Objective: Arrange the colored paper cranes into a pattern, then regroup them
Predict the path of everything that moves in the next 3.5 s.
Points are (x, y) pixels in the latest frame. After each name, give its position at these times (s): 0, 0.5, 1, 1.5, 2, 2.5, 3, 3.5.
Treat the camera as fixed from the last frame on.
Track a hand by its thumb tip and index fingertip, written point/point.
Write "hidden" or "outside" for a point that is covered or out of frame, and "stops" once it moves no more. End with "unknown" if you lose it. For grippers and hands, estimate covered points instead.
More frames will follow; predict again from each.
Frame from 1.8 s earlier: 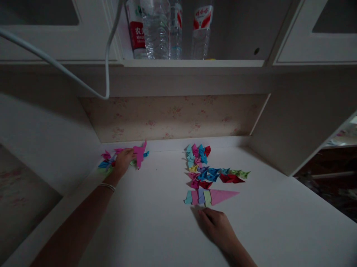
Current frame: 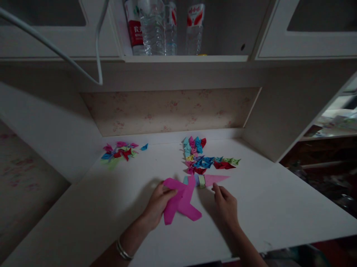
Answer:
large magenta paper pinwheel: (181, 199) (194, 213) (193, 214) (175, 184) stops
blue paper crane: (144, 148) (144, 148) (144, 148) (144, 148) (144, 146) (147, 146) (203, 160) (245, 168)
left hand: (178, 190)/(175, 184) (186, 208)/(182, 188) (199, 232)/(200, 220) (160, 185)/(162, 193) (157, 180)/(153, 189) stops
right hand: (216, 185)/(211, 191) (215, 185)/(211, 192) (207, 188)/(206, 194) (173, 170)/(176, 178) (139, 152)/(141, 150) (145, 149)/(146, 146) (208, 160)/(206, 158) (253, 169)/(251, 169)

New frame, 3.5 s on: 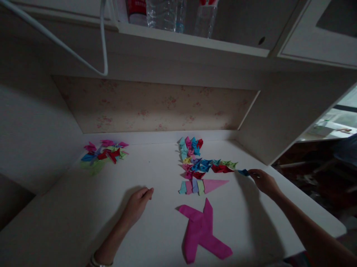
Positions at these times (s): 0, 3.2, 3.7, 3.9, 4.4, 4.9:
blue paper crane: (243, 172) (233, 170) stops
red paper crane: (114, 154) (115, 151) (113, 151) (119, 156) (149, 177) (152, 181)
left hand: (153, 189)/(149, 200) (116, 155)/(115, 152) (115, 153)/(112, 150) (123, 159)/(121, 158) (152, 182)/(148, 179) (153, 185)/(153, 178)

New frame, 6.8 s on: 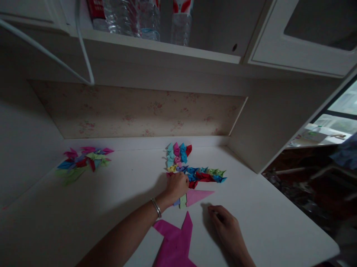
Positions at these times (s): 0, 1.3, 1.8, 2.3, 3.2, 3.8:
light green star-shaped origami: (104, 161) (104, 161) (104, 161) (109, 172) (122, 201) (124, 221)
left hand: (185, 182)/(187, 185) (124, 206)/(121, 216) (111, 207)/(100, 225) (111, 205)/(102, 221) (100, 202)/(109, 211) (117, 222)/(115, 231)
right hand: (211, 211)/(207, 211) (211, 214)/(210, 211) (139, 194)/(139, 198) unknown

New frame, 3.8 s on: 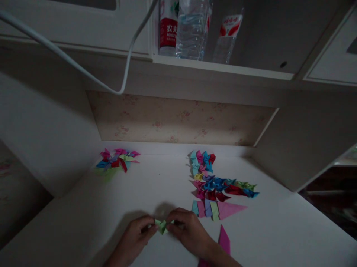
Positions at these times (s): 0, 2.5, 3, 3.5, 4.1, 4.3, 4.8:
light green star-shaped origami: (162, 225) (233, 198) stops
light green paper crane: (126, 158) (129, 159) (129, 156) (153, 181) (187, 195) (197, 190) (224, 170)
left hand: (160, 225)/(157, 234) (132, 164)/(131, 164) (127, 158)/(127, 159) (150, 181)/(152, 182) (187, 190)/(185, 192) (197, 181)/(195, 182) (218, 170)/(219, 169)

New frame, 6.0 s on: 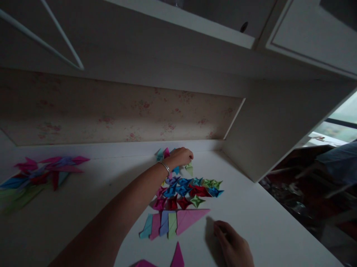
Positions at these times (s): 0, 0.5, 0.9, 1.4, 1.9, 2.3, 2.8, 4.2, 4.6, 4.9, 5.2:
left hand: (189, 160)/(192, 159) (184, 163)/(188, 163) (184, 166)/(188, 163) (183, 166)/(187, 161) (183, 166)/(188, 163) (185, 167)/(187, 167) (184, 169)/(188, 171) (92, 238)/(99, 232) (69, 249)/outside (69, 246)/outside (73, 244)/(54, 265)
right hand: (216, 225)/(213, 226) (215, 225)/(212, 226) (215, 225)/(212, 225) (216, 225)/(212, 225) (217, 226)/(212, 225) (217, 225)/(213, 225) (217, 226)/(213, 225) (217, 233)/(215, 230) (195, 232)/(195, 226) (78, 212)/(78, 212) unknown

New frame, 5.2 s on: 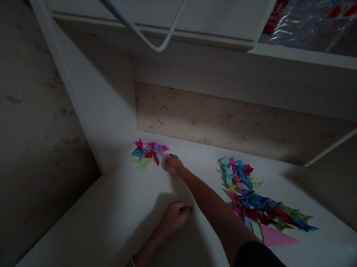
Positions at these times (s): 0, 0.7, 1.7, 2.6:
pink folded paper triangle: (164, 154) (167, 156) (221, 242) (285, 240)
left hand: (190, 207)/(182, 215) (188, 198)/(182, 209) (218, 233)/(212, 225) (217, 240)/(216, 234)

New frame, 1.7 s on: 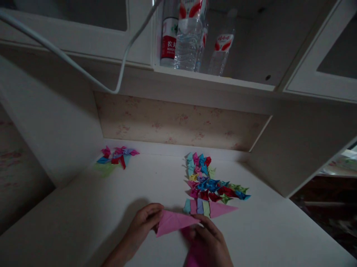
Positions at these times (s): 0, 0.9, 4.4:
pink folded paper triangle: (173, 222) (225, 210) hidden
left hand: (162, 211)/(162, 208) (163, 218)/(166, 215) (126, 166)/(125, 171)
right hand: (195, 224)/(192, 217) (241, 210)/(243, 206) unknown

